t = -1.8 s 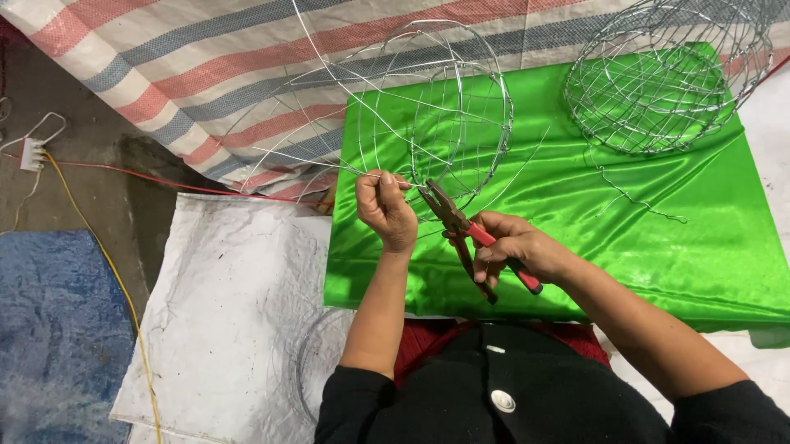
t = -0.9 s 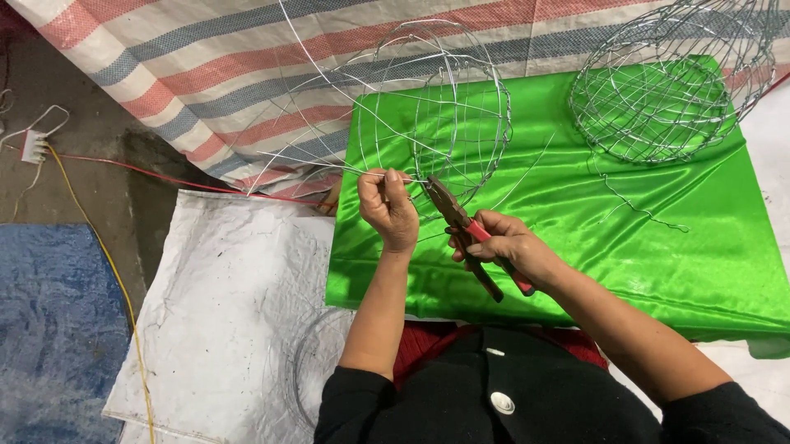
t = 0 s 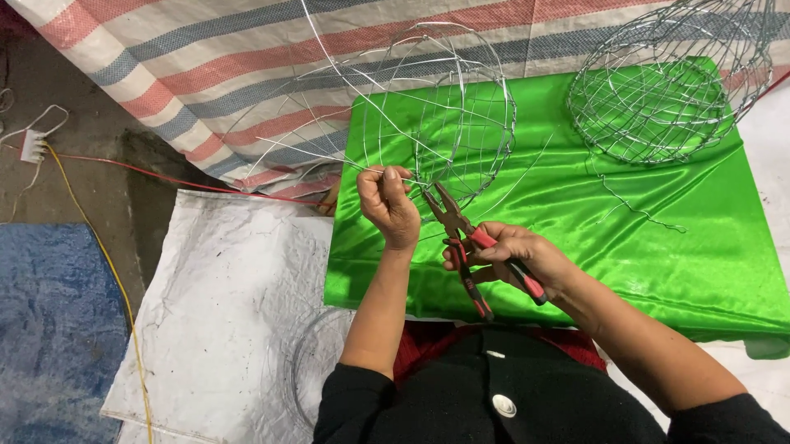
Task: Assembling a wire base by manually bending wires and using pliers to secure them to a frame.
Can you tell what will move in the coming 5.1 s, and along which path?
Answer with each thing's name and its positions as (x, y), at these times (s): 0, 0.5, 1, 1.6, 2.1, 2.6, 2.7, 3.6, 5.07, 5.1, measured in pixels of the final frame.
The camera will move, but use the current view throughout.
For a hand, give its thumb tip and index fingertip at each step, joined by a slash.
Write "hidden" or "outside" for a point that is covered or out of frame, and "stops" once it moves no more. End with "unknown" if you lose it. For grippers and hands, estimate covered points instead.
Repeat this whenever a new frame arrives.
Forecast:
red and black pliers: (473, 244) (465, 240) (466, 236) (469, 240) (468, 258) (493, 270) (495, 269) (474, 279) (480, 285) (480, 286)
unfinished wire basket frame with loose ends: (442, 123) (442, 123) (439, 120) (436, 124) (422, 132) (437, 140) (441, 140) (449, 148) stops
left hand: (387, 167)/(394, 177) (393, 168)/(398, 178) (398, 166)/(402, 176) (396, 167)/(402, 178) (397, 171)/(405, 182) (393, 196)/(401, 202) (395, 199)/(402, 206) (394, 212)/(402, 216) stops
right hand: (483, 255)/(480, 249) (462, 255)/(466, 247) (457, 251)/(466, 244) (464, 243)/(469, 242) (472, 266)/(472, 259) (508, 278)/(499, 276) (511, 282)/(502, 278) (500, 281)/(494, 278) (497, 279)/(476, 283) (496, 280)/(475, 283)

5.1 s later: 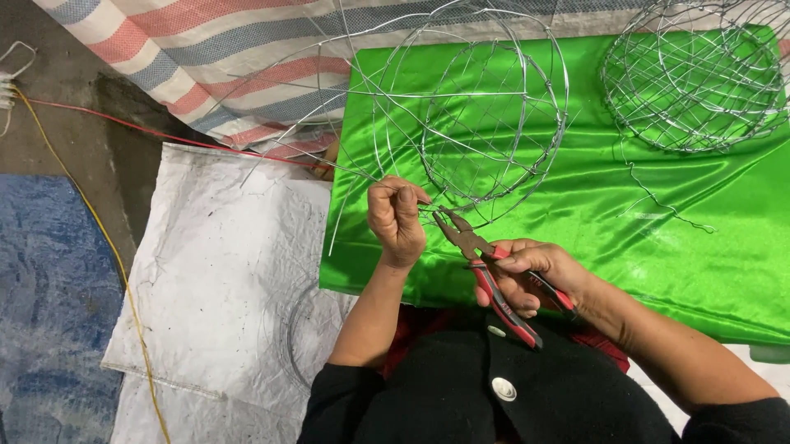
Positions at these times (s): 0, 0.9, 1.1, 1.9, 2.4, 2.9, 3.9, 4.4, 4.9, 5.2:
red and black pliers: (492, 265) (486, 269) (484, 270) (493, 268) (494, 267) (487, 268) (484, 271) (567, 229) (558, 234) (555, 264)
unfinished wire basket frame with loose ends: (476, 116) (475, 115) (478, 116) (486, 116) (489, 117) (505, 131) (500, 126) (360, 104) (418, 145) (427, 152)
left hand: (407, 187)/(414, 190) (409, 187)/(416, 191) (411, 188)/(417, 192) (415, 185)/(422, 192) (422, 179)/(429, 189) (423, 171)/(433, 182) (414, 160)/(425, 162) (317, 134)/(332, 136) (409, 175)/(419, 175) (423, 195)/(428, 172)
right hand: (510, 260)/(487, 262) (506, 257)/(500, 264) (507, 259)/(501, 265) (504, 254)/(501, 272) (498, 250)/(500, 267) (500, 255)/(498, 271) (495, 248)/(491, 269) (558, 254)/(577, 234) (547, 234)/(561, 227) (479, 213)/(478, 196)

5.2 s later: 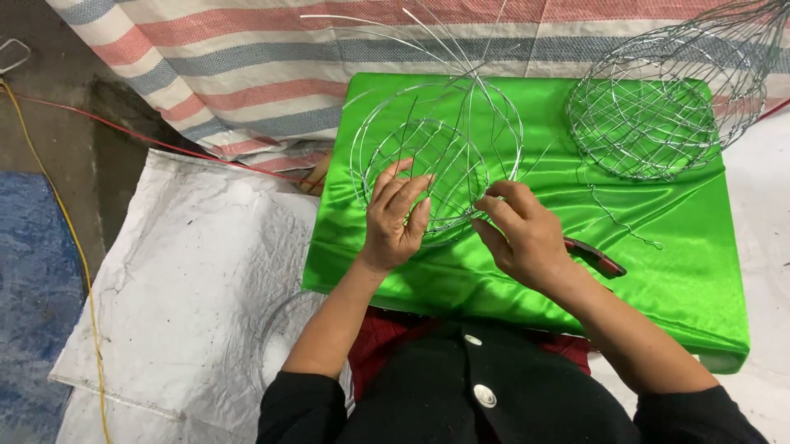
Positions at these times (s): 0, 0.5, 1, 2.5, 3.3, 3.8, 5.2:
unfinished wire basket frame with loose ends: (432, 158) (439, 156) (438, 160) (437, 138) (434, 134) (441, 140) (431, 137)
left hand: (428, 195)/(434, 175) (380, 168)/(373, 134) (409, 180)/(401, 164) (404, 152)/(388, 125) (373, 157)/(351, 121) (386, 151)/(374, 139) (357, 141)/(359, 124)
right hand: (474, 220)/(475, 202) (468, 220)/(462, 200) (466, 215)/(468, 203) (487, 170)/(493, 162) (497, 176)/(491, 154) (454, 197)/(446, 181) (500, 124)/(518, 89)

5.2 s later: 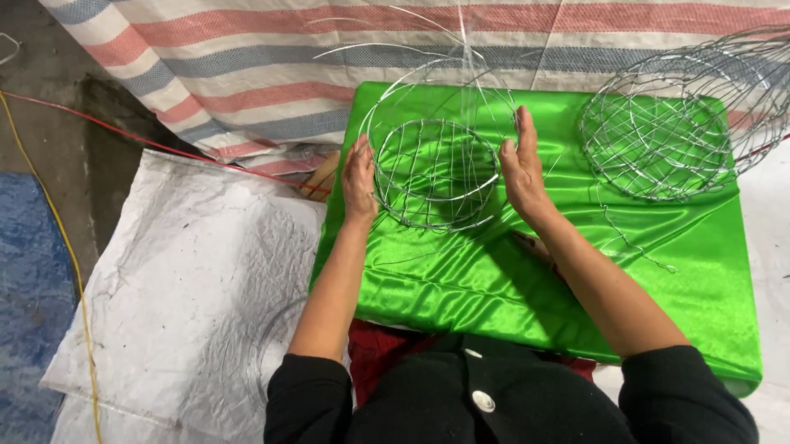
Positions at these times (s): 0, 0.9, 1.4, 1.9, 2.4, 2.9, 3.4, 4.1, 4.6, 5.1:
left hand: (361, 152)/(363, 135) (375, 144)/(366, 128) (358, 133)/(358, 118) (344, 135)/(353, 127) (342, 133)/(351, 126) (365, 138)/(363, 121) (403, 165)/(377, 132) (382, 143)/(370, 126) (391, 152)/(372, 129) (420, 177)/(407, 171)
right hand: (506, 140)/(523, 105) (512, 132)/(523, 101) (499, 176)/(506, 148) (490, 165)/(490, 148) (486, 167)/(488, 148) (493, 173)/(497, 137) (500, 175)/(493, 153) (457, 186)/(464, 177) (447, 189)/(472, 179) (444, 196)/(474, 184)

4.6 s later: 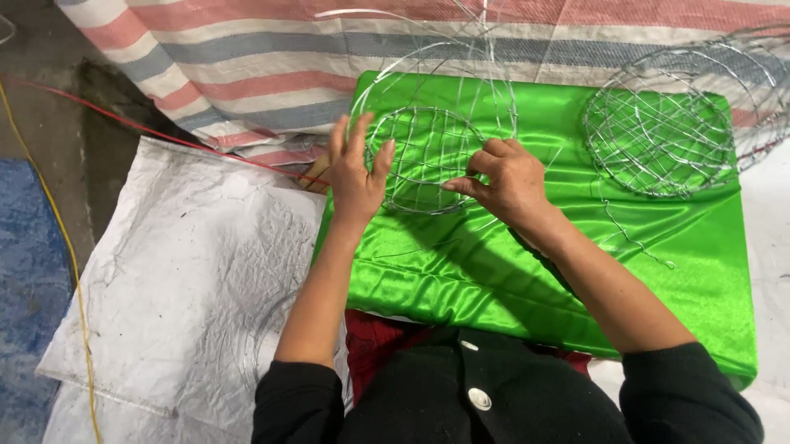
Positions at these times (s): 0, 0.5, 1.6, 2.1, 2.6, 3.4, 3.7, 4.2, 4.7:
left hand: (391, 145)/(372, 120) (421, 170)/(408, 164) (420, 188)/(412, 165) (344, 138)/(341, 122) (337, 146)/(338, 129) (359, 149)/(334, 129) (349, 146)/(329, 125) (380, 161)/(341, 123) (455, 177)/(449, 170)
right hand: (448, 183)/(475, 173) (446, 190)/(476, 178) (441, 190)/(477, 175) (452, 170)/(464, 167) (430, 165)/(442, 167) (434, 163)/(445, 166) (438, 166)/(443, 163) (451, 181)/(461, 163) (452, 185)/(461, 164)

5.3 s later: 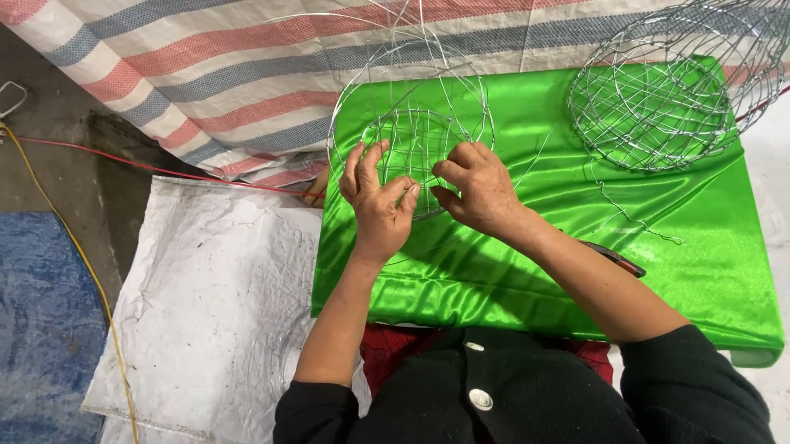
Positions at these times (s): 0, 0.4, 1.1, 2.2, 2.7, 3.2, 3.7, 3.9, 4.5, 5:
unfinished wire basket frame with loose ends: (412, 133) (400, 98) (383, 114) (387, 124) (390, 121) (386, 119) (387, 120) (378, 117) (388, 133) (398, 147)
left hand: (420, 182)/(415, 186) (379, 139)/(378, 145) (359, 146)/(362, 155) (383, 160)/(380, 161) (366, 159)/(368, 174) (363, 154)/(368, 168) (355, 156)/(361, 174) (342, 151)/(353, 167) (344, 145)/(350, 159) (351, 156)/(358, 171)
right hand: (435, 187)/(435, 172) (422, 154)/(423, 111) (395, 172)/(399, 157) (413, 190)/(399, 181) (413, 200)/(393, 188) (403, 198)/(394, 188) (404, 205)/(391, 193) (418, 214)/(403, 198) (413, 189)/(402, 156) (430, 206)/(418, 179)

